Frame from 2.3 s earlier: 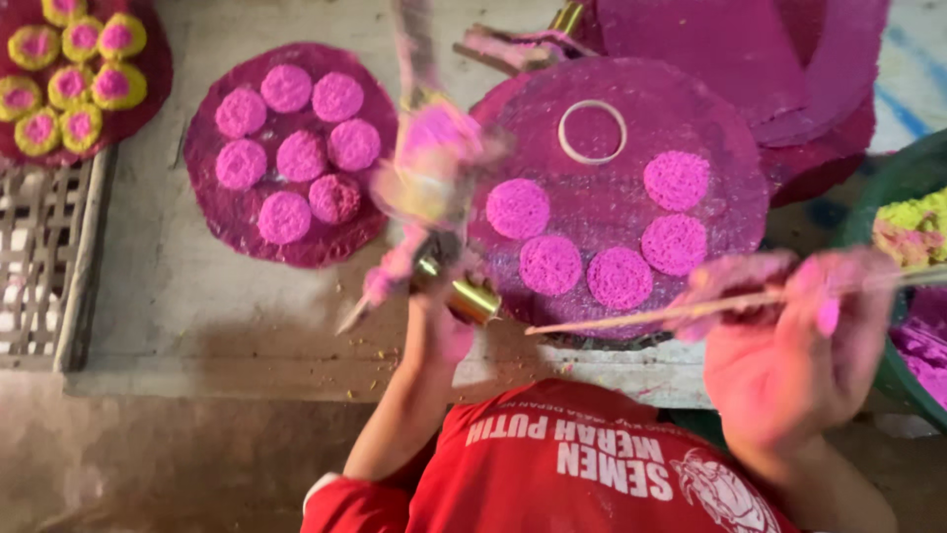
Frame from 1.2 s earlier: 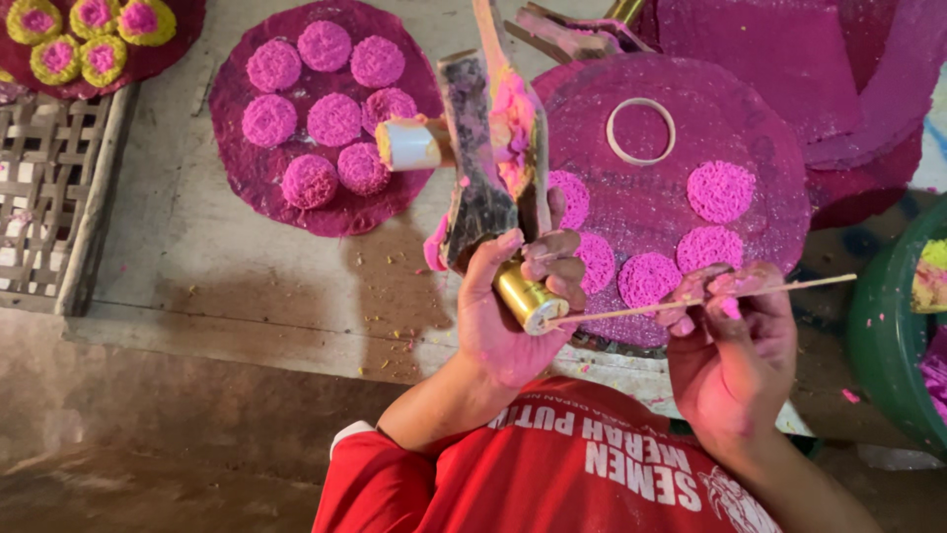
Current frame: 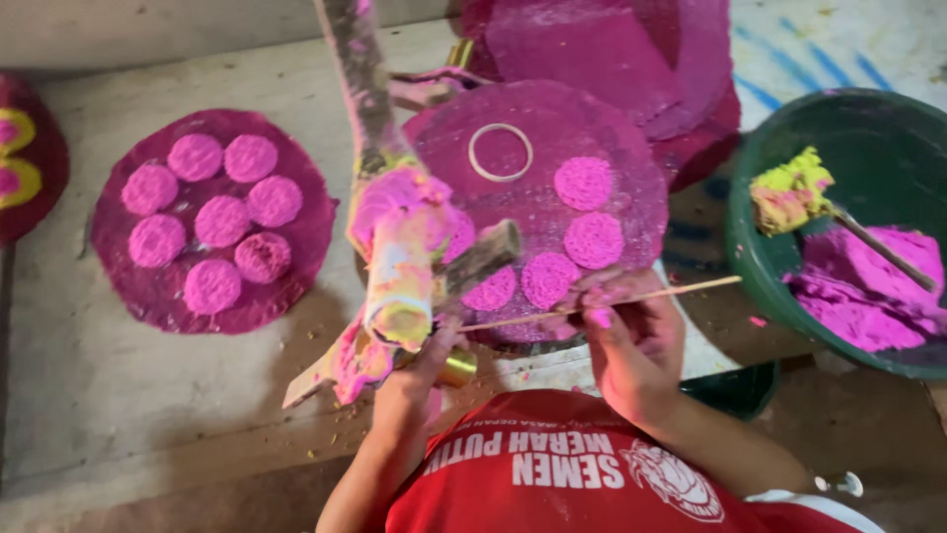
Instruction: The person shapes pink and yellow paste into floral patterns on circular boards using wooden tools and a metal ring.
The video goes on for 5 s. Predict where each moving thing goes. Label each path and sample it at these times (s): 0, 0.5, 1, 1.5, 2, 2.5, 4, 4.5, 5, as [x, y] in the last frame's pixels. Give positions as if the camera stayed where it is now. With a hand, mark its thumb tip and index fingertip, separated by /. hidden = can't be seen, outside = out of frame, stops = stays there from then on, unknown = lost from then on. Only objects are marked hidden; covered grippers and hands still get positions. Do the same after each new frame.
wooden lever press with brass nozzle: [397, 266] [446, 284] [452, 279] [487, 283] [482, 281] [418, 300] [467, 328] stops
thin wooden skewer: [599, 303] [668, 286] [663, 299] [679, 305] [695, 349] [660, 301] [508, 452] [508, 452] [505, 445]
left hand: [451, 330]/[450, 317] [477, 355]/[472, 315] [509, 352]/[483, 289] [544, 323]/[536, 289] [511, 304]/[519, 291] [451, 313]/[430, 277] [460, 341]/[429, 303] stops
right hand: [604, 316]/[608, 299] [698, 283]/[690, 292] [707, 289]/[705, 301] [704, 303]/[705, 305] [704, 348]/[715, 329] [716, 293]/[701, 298] [477, 434]/[486, 424] stops

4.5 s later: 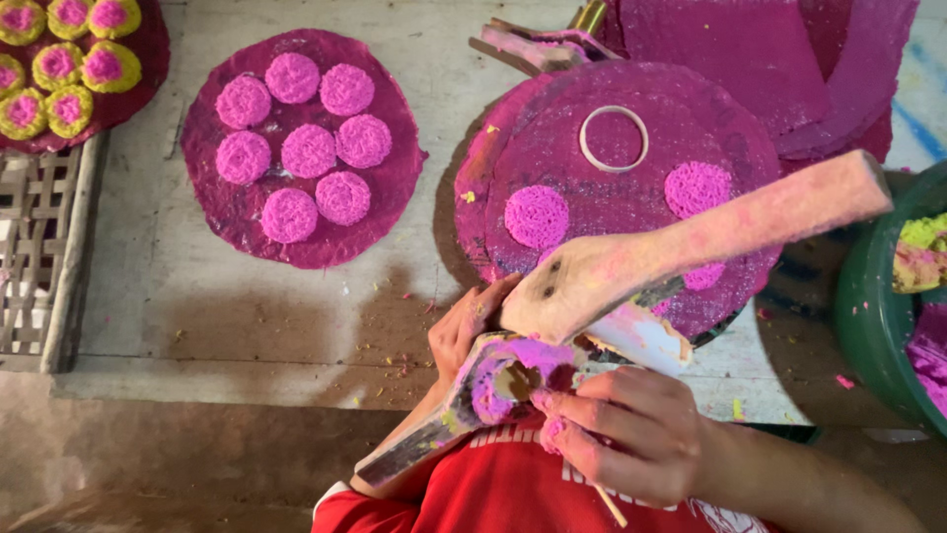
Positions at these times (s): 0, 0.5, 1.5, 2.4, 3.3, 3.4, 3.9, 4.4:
wooden lever press with brass nozzle: [540, 311] [539, 311] [546, 310] [469, 200] [474, 211] [475, 210] [454, 216] [442, 219]
thin wooden skewer: [580, 459] [576, 450] [565, 457] [752, 323] [741, 409] [741, 424] [617, 425] [677, 430]
left hand: [529, 322]/[507, 276] [533, 321]/[510, 275] [537, 326]/[516, 274] [487, 252]/[522, 236] [495, 265]/[512, 284] [498, 266]/[515, 284] [484, 270]/[509, 256] [472, 266]/[502, 239]
right hand: [542, 430]/[565, 428] [543, 428]/[564, 425] [552, 435]/[557, 432] [757, 332]/[787, 313] [744, 420]/[795, 409] [725, 423]/[793, 423] [682, 486]/[661, 443] [739, 474]/[687, 431]

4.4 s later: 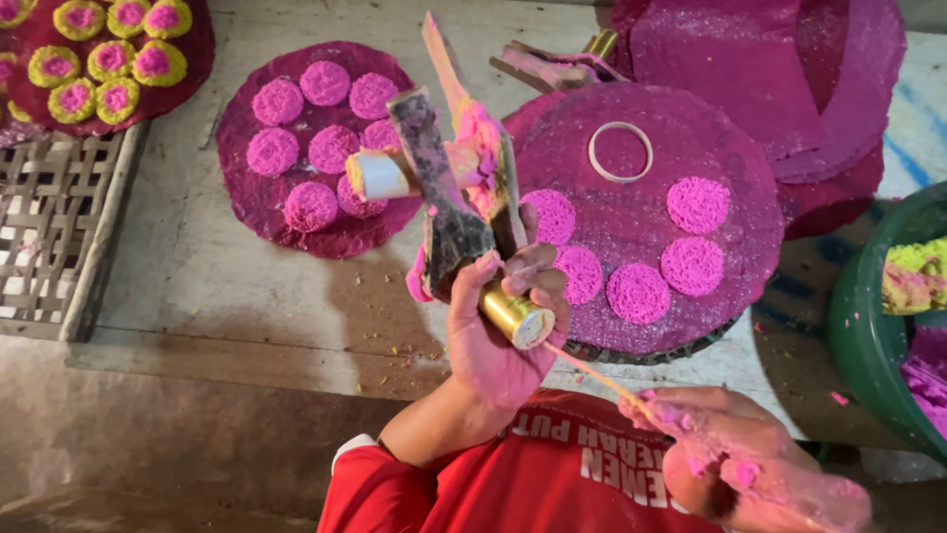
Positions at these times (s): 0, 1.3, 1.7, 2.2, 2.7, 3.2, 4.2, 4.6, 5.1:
wooden lever press with brass nozzle: [466, 215] [492, 321] [496, 312] [502, 314] [501, 315] [502, 313] [506, 306] [506, 305] [397, 276]
thin wooden skewer: [681, 429] [629, 440] [554, 444] [539, 440] [538, 441] [550, 443] [531, 435] [539, 446] [841, 392]
left hand: [492, 258]/[519, 236] [478, 324]/[455, 280] [483, 324]/[457, 279] [490, 325]/[466, 277] [492, 328]/[466, 278] [492, 329]/[468, 277] [503, 317]/[474, 273] [501, 314]/[475, 267] [424, 289]/[413, 269]
right hand: [741, 471]/[690, 430] [703, 466]/[657, 443] [581, 461]/[568, 451] [538, 432]/[532, 426] [534, 439]/[529, 430] [537, 438]/[542, 434] [533, 429]/[530, 423] [534, 435]/[533, 434] [785, 437]/[782, 408]

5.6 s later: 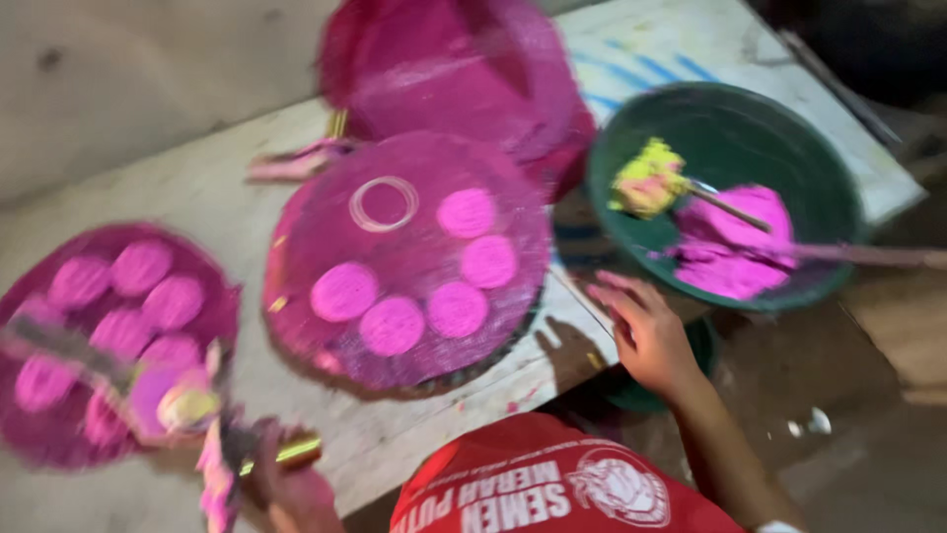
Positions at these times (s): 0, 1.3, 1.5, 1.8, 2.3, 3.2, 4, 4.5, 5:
wooden lever press with brass nozzle: [192, 415] [682, 234] [712, 226] [616, 197] [638, 168] [643, 188] [521, 247] [584, 246] [402, 404]
short wooden spatula with yellow paste: [721, 203] [828, 198] [795, 185] [749, 167] [696, 191] [715, 179] [658, 192] [708, 170] [708, 170]
left hand: [281, 435]/[274, 426] [692, 232]/[663, 196] [734, 236]/[722, 192] [656, 198]/[618, 170] [653, 174]/[597, 126] [637, 204]/[612, 141] [565, 261]/[524, 242] [577, 312]/[578, 274] [410, 399]/[408, 373]
right hand: [621, 322]/[595, 293] [898, 193]/[847, 186] [838, 231]/[795, 204] [867, 196]/[837, 160] [776, 230]/[743, 198] [804, 180]/[767, 171] [836, 190]/[793, 164] [732, 167]/[646, 85] [440, 407]/[417, 388]

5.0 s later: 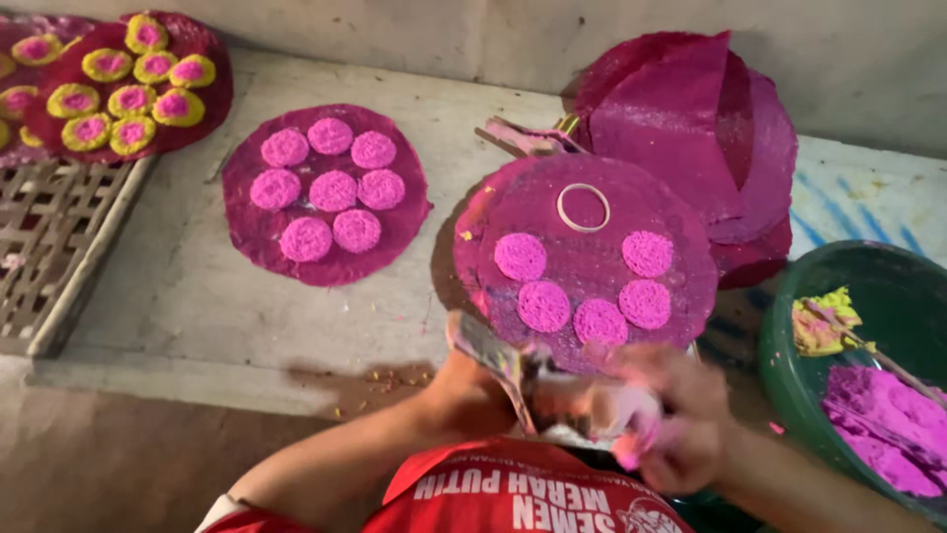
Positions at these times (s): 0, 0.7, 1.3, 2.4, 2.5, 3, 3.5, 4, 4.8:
wooden lever press with brass nozzle: [555, 400] [707, 269] [779, 312] [593, 244] [602, 250] [603, 238] [620, 238] [637, 230] [745, 294]
metal ring mold: [583, 207] [581, 222] [575, 273] [574, 270] [574, 270] [574, 270] [574, 270] [574, 270] [590, 283]
left hand: [540, 397]/[551, 375] [586, 243]/[587, 207] [553, 257]/[562, 240] [499, 171]/[520, 179] [511, 179]/[530, 186] [516, 163]/[535, 175] [534, 165]/[553, 173] [542, 148]/[588, 158] [577, 322]/[588, 236]
right hand: [621, 430]/[613, 402] [728, 341]/[668, 321] [800, 379]/[719, 339] [642, 266]/[659, 327] [652, 269]/[672, 328] [639, 266]/[647, 306] [660, 268]/[661, 301] [682, 265]/[674, 300] [769, 351]/[695, 327]

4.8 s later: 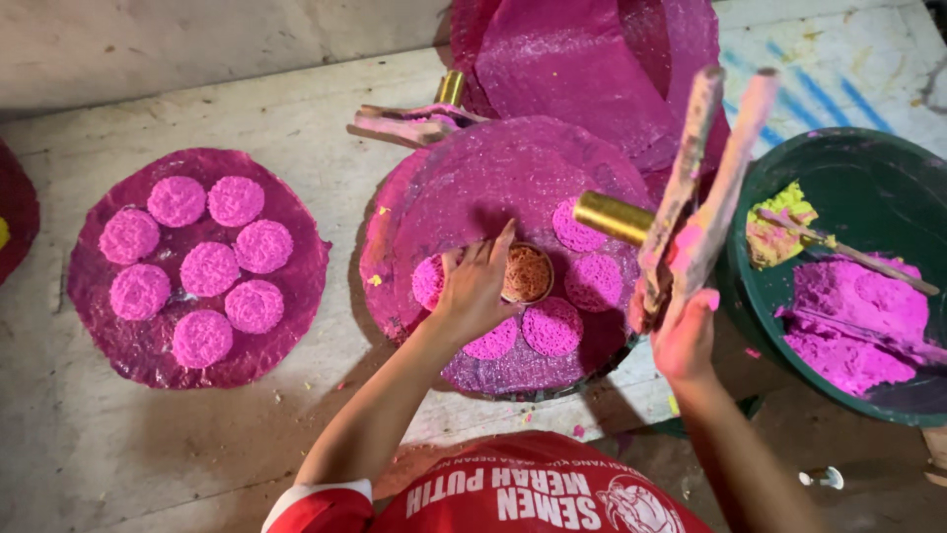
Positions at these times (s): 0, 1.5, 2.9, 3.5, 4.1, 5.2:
wooden lever press with brass nozzle: [688, 237] [471, 201] [490, 275] [489, 468] [697, 488] [758, 348]
metal ring mold: [524, 274] [492, 224] stops
left hand: [524, 315]/[507, 219] [360, 136]/[377, 167] [522, 293]/[518, 252] [508, 512]/[529, 478] [629, 489]/[628, 457] [759, 414]/[766, 363]
right hand: [725, 300]/[645, 281] [516, 208]/[533, 229] [630, 397]/[677, 254] outside/[607, 468] [856, 523]/[833, 514] outside

